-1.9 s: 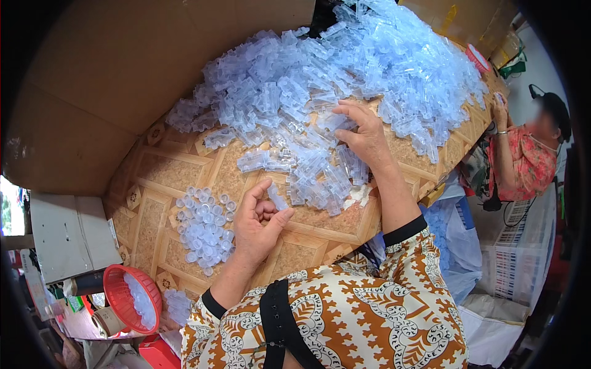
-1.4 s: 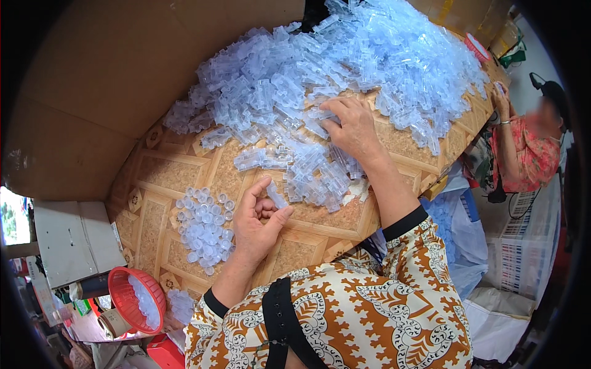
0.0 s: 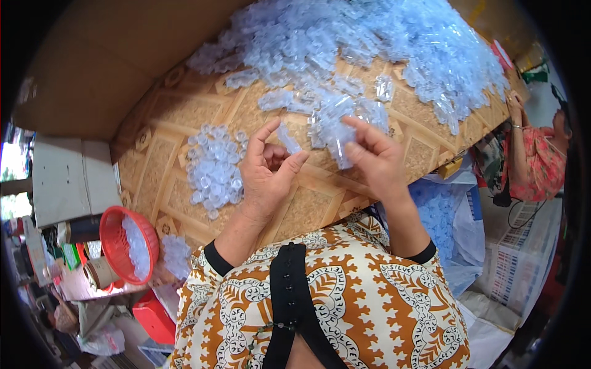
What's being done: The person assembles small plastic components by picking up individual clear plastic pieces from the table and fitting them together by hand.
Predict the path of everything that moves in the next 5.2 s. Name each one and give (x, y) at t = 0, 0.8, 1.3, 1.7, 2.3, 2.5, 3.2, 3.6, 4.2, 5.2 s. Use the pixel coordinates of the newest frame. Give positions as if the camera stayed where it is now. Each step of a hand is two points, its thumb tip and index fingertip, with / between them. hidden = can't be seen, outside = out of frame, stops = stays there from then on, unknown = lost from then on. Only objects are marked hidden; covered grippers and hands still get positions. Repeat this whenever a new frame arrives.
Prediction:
clear plastic piece: (288, 139) (269, 194) (266, 191) (263, 188) (275, 207) (274, 211) (281, 212) (273, 212) stops
clear plastic piece: (343, 145) (298, 182) (308, 174) (310, 181) (284, 202) (283, 207) (289, 209) (280, 209) stops
left hand: (304, 159)/(279, 127) (283, 211)/(258, 177) (280, 205)/(257, 173) (277, 201)/(254, 171) (288, 229)/(261, 185) (288, 234)/(263, 190) (293, 237)/(270, 195) (287, 236)/(262, 196) stops
right hand: (349, 147)/(346, 122) (315, 192)/(288, 171) (326, 186)/(309, 157) (329, 194)/(303, 169) (294, 224)/(283, 175) (292, 231)/(279, 184) (296, 232)/(284, 189) (289, 233)/(274, 192) (289, 232)/(275, 188) (287, 234)/(273, 196)

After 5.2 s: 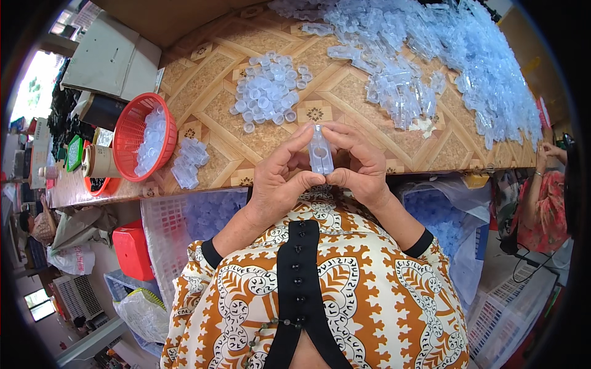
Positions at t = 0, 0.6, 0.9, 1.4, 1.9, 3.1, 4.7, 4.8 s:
clear plastic piece: (318, 151) (319, 150) (318, 151) (317, 145) (301, 150) (299, 163) (308, 183) (308, 183)
clear plastic piece: (324, 150) (325, 149) (325, 150) (323, 146) (305, 153) (303, 165) (311, 184) (311, 184)
left hand: (320, 181)/(312, 132) (322, 181)/(315, 131) (321, 180)/(315, 130) (319, 165)/(314, 121) (307, 159)/(299, 134) (307, 174)/(294, 132) (318, 197)/(316, 137) (318, 196)/(317, 136)
right hand: (325, 179)/(324, 131) (327, 177)/(327, 131) (326, 178)/(325, 133) (316, 172)/(325, 130) (318, 154)/(316, 132) (313, 152)/(298, 145) (316, 186)/(299, 160) (317, 182)/(302, 154)

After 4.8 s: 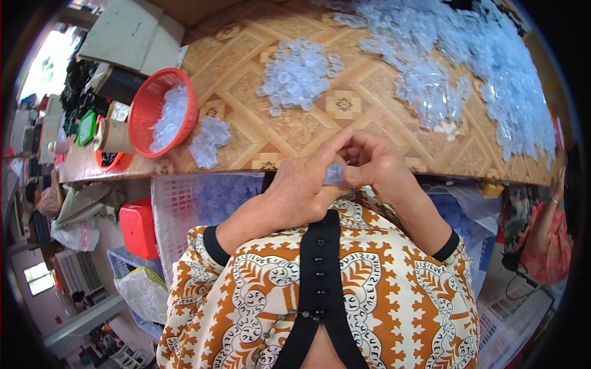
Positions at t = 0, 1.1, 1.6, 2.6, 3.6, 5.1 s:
left hand: (341, 188)/(347, 127) (260, 164)/(258, 157) (173, 77)/(165, 61) (213, 55)/(219, 55) unknown

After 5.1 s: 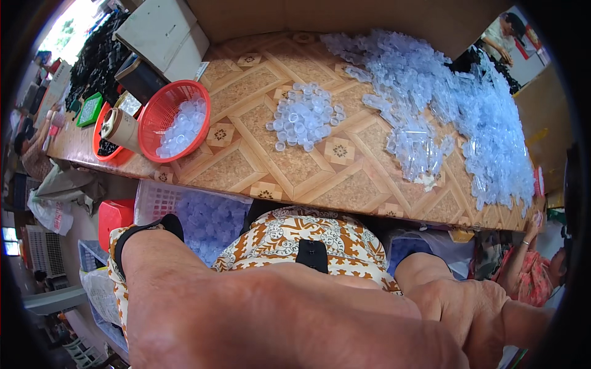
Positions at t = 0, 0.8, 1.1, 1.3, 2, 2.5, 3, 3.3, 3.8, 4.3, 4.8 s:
crumpled white tissue: hidden hidden hidden hidden outside (286, 106) (111, 56) (129, 63) hidden hidden hidden
clear plastic piece: (375, 101) (375, 101) (375, 101) (375, 101) (375, 101) (375, 101) (375, 101) (375, 101) (375, 101) (375, 101) (372, 123)
left hand: (441, 337)/(438, 239) (393, 368)/(393, 260) (425, 353)/(414, 237) (445, 317)/(418, 194) outside/(416, 320) (256, 128)/(254, 108) (111, 61)/(103, 60) (129, 58)/(128, 61) (152, 49)/(150, 28) (302, 161)/(298, 121) (304, 148)/(302, 117)
right hand: (524, 326)/outside (502, 298)/(460, 325) (486, 309)/(442, 333) (494, 290)/(455, 315) outside (329, 192)/(348, 124) (354, 189)/(351, 169) (354, 191)/(346, 173) (365, 163)/(362, 144) (357, 135)/(355, 115) (380, 135)/(373, 119)

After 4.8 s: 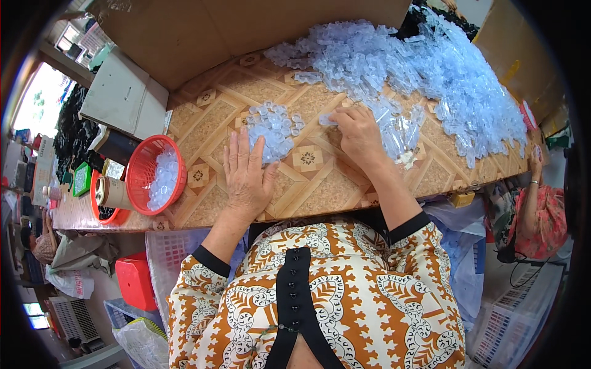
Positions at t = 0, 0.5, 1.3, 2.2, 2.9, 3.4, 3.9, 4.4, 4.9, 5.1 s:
clear plastic piece: (331, 119) (329, 151) (331, 168) (324, 170) (323, 173) (325, 174) (327, 157) (326, 156) (329, 131) (347, 127)
clear plastic piece: hidden (353, 125) (354, 121) (336, 147) (350, 127) stops
left hand: (273, 165)/(261, 137) (326, 168)/(320, 138) (333, 184)/(326, 147) (328, 184)/(323, 149) (328, 187)/(324, 155) (330, 190)/(327, 156) (336, 177)/(324, 140) (334, 175)/(319, 138) (341, 149)/(318, 113) (355, 147)/(334, 109)
right hand: (344, 128)/(331, 114) (376, 164)/(371, 149) (353, 145)/(351, 126) (349, 164)/(343, 149) (357, 138)/(357, 116) (342, 104)/(342, 102) (332, 115)/(335, 96) (336, 110)/(338, 93) (338, 102)/(340, 89) (345, 104)/(345, 94)

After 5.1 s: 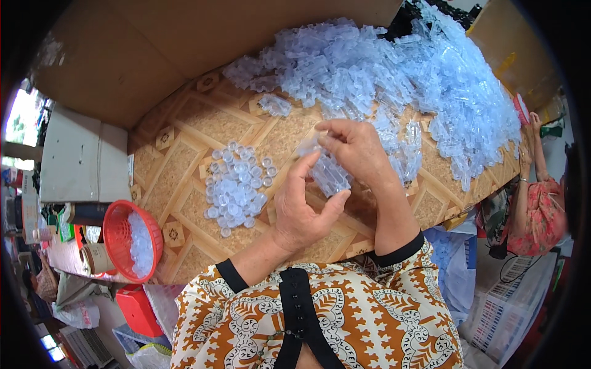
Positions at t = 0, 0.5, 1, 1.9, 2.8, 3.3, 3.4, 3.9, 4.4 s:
clear plastic piece: (330, 175) (322, 182) (323, 183) (321, 183) (318, 183) (318, 184) (318, 183) (310, 174) (318, 178)
clear plastic piece: (312, 144) (300, 157) (300, 157) (300, 157) (300, 157) (300, 157) (300, 157) hidden hidden
clear plastic piece: hidden hidden hidden (340, 101) (332, 110) (334, 110) (331, 110) (345, 108) (351, 136)
left hand: (339, 196)/(313, 153) (334, 202)/(314, 162) (334, 204)/(312, 163) (333, 203)/(314, 163) (325, 203)/(307, 163) (324, 203)/(306, 163) (324, 203)/(307, 163) (322, 194)/(300, 154) (327, 197)/(306, 156)
right hand: (326, 134)/(325, 121) (338, 129)/(340, 117) (344, 125)/(345, 107) (352, 118)/(347, 101) (341, 123)/(335, 102) (346, 116)/(347, 98) (338, 122)/(342, 103) (360, 114)/(350, 97) (370, 143)/(367, 135)

